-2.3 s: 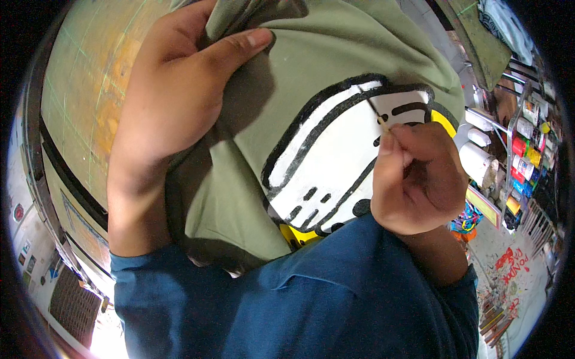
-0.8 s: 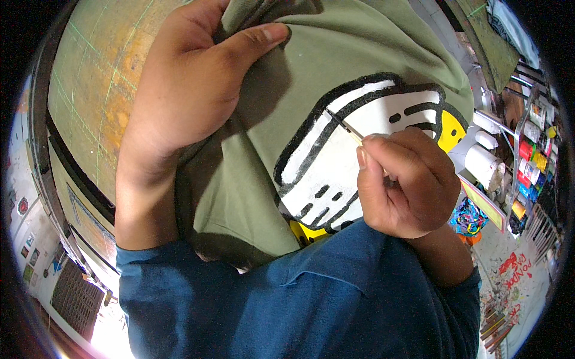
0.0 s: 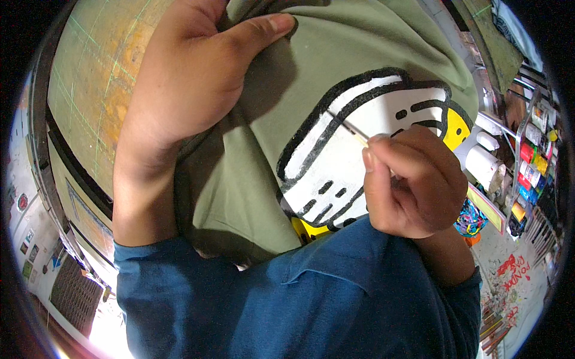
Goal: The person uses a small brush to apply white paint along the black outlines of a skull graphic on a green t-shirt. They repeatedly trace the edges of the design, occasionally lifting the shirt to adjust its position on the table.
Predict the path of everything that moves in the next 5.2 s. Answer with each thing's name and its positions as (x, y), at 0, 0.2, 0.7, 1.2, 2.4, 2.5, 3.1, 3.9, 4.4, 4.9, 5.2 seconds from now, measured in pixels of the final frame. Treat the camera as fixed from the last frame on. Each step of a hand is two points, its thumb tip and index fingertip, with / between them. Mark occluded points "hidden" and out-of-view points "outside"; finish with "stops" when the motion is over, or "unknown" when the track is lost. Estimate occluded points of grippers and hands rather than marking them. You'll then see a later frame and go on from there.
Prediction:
green t-shirt with skull graphic: (323, 144) (324, 144) (324, 144) (324, 143) (330, 149) (329, 150) (335, 134) (327, 120) (319, 126) stops
small paintbrush: (358, 136) (356, 136) (357, 135) (354, 140) (359, 151) (360, 149) (489, 120) (514, 183) (517, 180) (507, 205) (490, 306)
left hand: (274, 19)/(279, 9) (291, 18)/(297, 14) (292, 18)/(298, 15) (296, 15)/(300, 15) (304, 20)/(304, 19) (302, 22)/(302, 20) (298, 25)/(305, 19) outside unknown
right hand: (364, 150)/(374, 145) (362, 154)/(369, 149) (364, 156)/(370, 147) (365, 157)/(370, 148) (369, 168)/(375, 159) (369, 168)/(374, 160) (480, 144)/(482, 126) (508, 192)/(507, 182) (512, 191)/(510, 182) (505, 210)/(503, 202) (491, 300)/(481, 309)

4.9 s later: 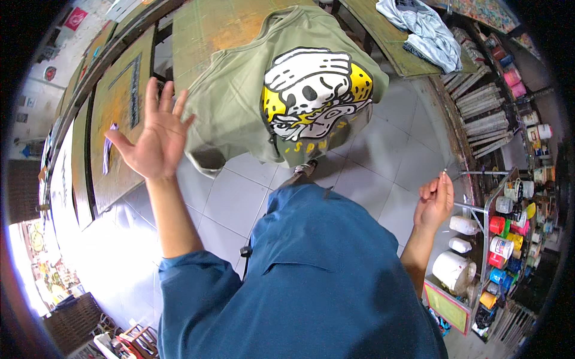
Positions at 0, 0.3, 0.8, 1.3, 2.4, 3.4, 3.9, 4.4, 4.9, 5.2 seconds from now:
green t-shirt with skull graphic: (292, 83) (292, 83) (292, 83) (292, 83) (301, 79) (300, 99) stops
small paintbrush: (445, 171) (426, 151) (357, 165) (421, 151) (424, 95) (364, 60) (341, 56) (329, 60) (325, 60) (322, 59)
left hand: (105, 129)/(158, 80) (157, 178)/(218, 101) (234, 192)/(306, 137) (322, 172)/(396, 153) (309, 17)/(286, 14) (311, 41)/(302, 41) (315, 39)/(312, 43) (315, 39)/(316, 39) (312, 35)/(316, 35) (312, 34)/(315, 34)
right hand: (444, 177)/(440, 170) (430, 161)/(416, 157) (364, 171)/(346, 174) (423, 160)/(410, 150) (422, 98)/(418, 95) (361, 63)/(359, 61) (336, 60)/(335, 60) (328, 63)/(328, 64) (325, 63)/(324, 63) (322, 62)/(322, 63)

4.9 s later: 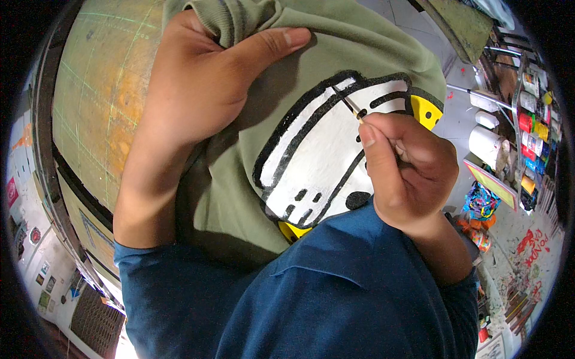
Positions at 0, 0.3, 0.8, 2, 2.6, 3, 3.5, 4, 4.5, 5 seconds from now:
small paintbrush: (356, 112) (348, 113) (345, 114) (353, 113) (359, 109) (355, 109) (358, 107) (365, 104) (365, 104) (385, 107)
left hand: (276, 37)/(281, 28) (273, 37)/(278, 27) (276, 35)/(281, 26) (300, 41)/(303, 25) (301, 42)/(304, 26) (300, 41)/(302, 26) (299, 42)/(300, 22) (300, 41)/(301, 24) (295, 43)/(299, 24) (300, 41)/(301, 24)
right hand: (364, 128)/(362, 129) (358, 128)/(357, 131) (354, 129)/(351, 126) (363, 122)/(360, 115) (361, 125)/(360, 116) (359, 128)/(362, 124) (364, 121)/(363, 112) (370, 119)/(367, 114) (368, 118)/(369, 113) (383, 126)/(391, 121)

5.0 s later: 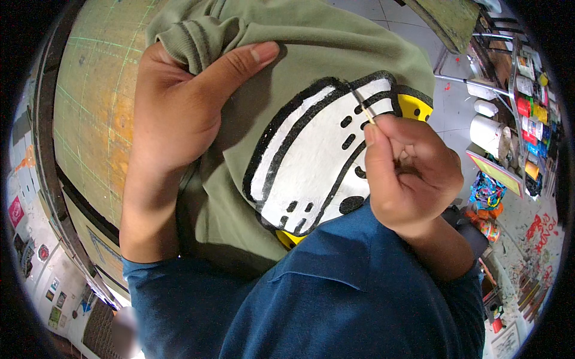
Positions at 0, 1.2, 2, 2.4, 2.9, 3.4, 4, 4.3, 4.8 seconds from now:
green t-shirt with skull graphic: (292, 151) (293, 151) (298, 149) (300, 148) (304, 152) (292, 147) (310, 183) (350, 249) (319, 236)
small paintbrush: (367, 111) (361, 108) (372, 104) (369, 101) (447, 78) hidden (106, 11) hidden hidden
left hand: (270, 56)/(271, 38) (266, 57)/(270, 39) (262, 57)/(269, 38) (265, 55)/(271, 36) (260, 44)/(261, 50) (213, 118)/(190, 135) (165, 239)/(192, 228) (244, 342)/(256, 321) (196, 273)/(189, 245)
right hand: (367, 130)/(373, 125) (367, 126)/(371, 121) (383, 113)/(389, 107) (381, 112)/(387, 105) (450, 94)/(445, 80) unknown

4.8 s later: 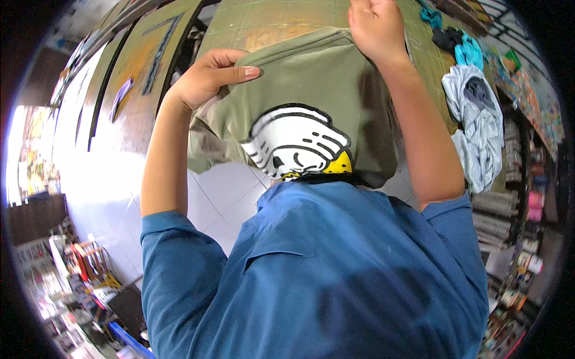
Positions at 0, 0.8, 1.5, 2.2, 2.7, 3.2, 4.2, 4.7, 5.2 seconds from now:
green t-shirt with skull graphic: (295, 130) (310, 120) (293, 98) (286, 88) (294, 84) (289, 70) stops
small paintbrush: hidden hidden hidden hidden hidden hidden (343, 35) (338, 42) (336, 46)
left hand: (255, 73)/(262, 72) (296, 81)/(282, 83) (252, 19)/(250, 24) (240, 5)/(240, 4) (257, 12)/(254, 12) (266, 18)/(270, 14) (314, 14)/(310, 11) (318, 17)/(322, 12) (317, 16)/(321, 12)
right hand: outside outside outside outside outside outside (347, 37)/(344, 37) (347, 42)/(343, 39) (348, 45)/(341, 43)

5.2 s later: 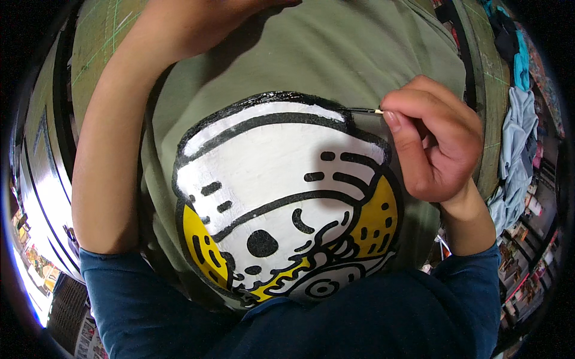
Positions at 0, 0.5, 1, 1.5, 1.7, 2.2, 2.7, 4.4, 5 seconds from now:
small paintbrush: (374, 111) (373, 113) (383, 111) (371, 112) (365, 113) (365, 112) (364, 112) (380, 131) (379, 119)
right hand: (401, 108)/(388, 107) (401, 108)/(387, 108) (404, 105)/(391, 104) (392, 110)/(382, 104) (388, 109)/(378, 103) (386, 109)/(376, 102) (387, 109)/(376, 103) (405, 127)/(391, 122) (403, 117)/(391, 114)

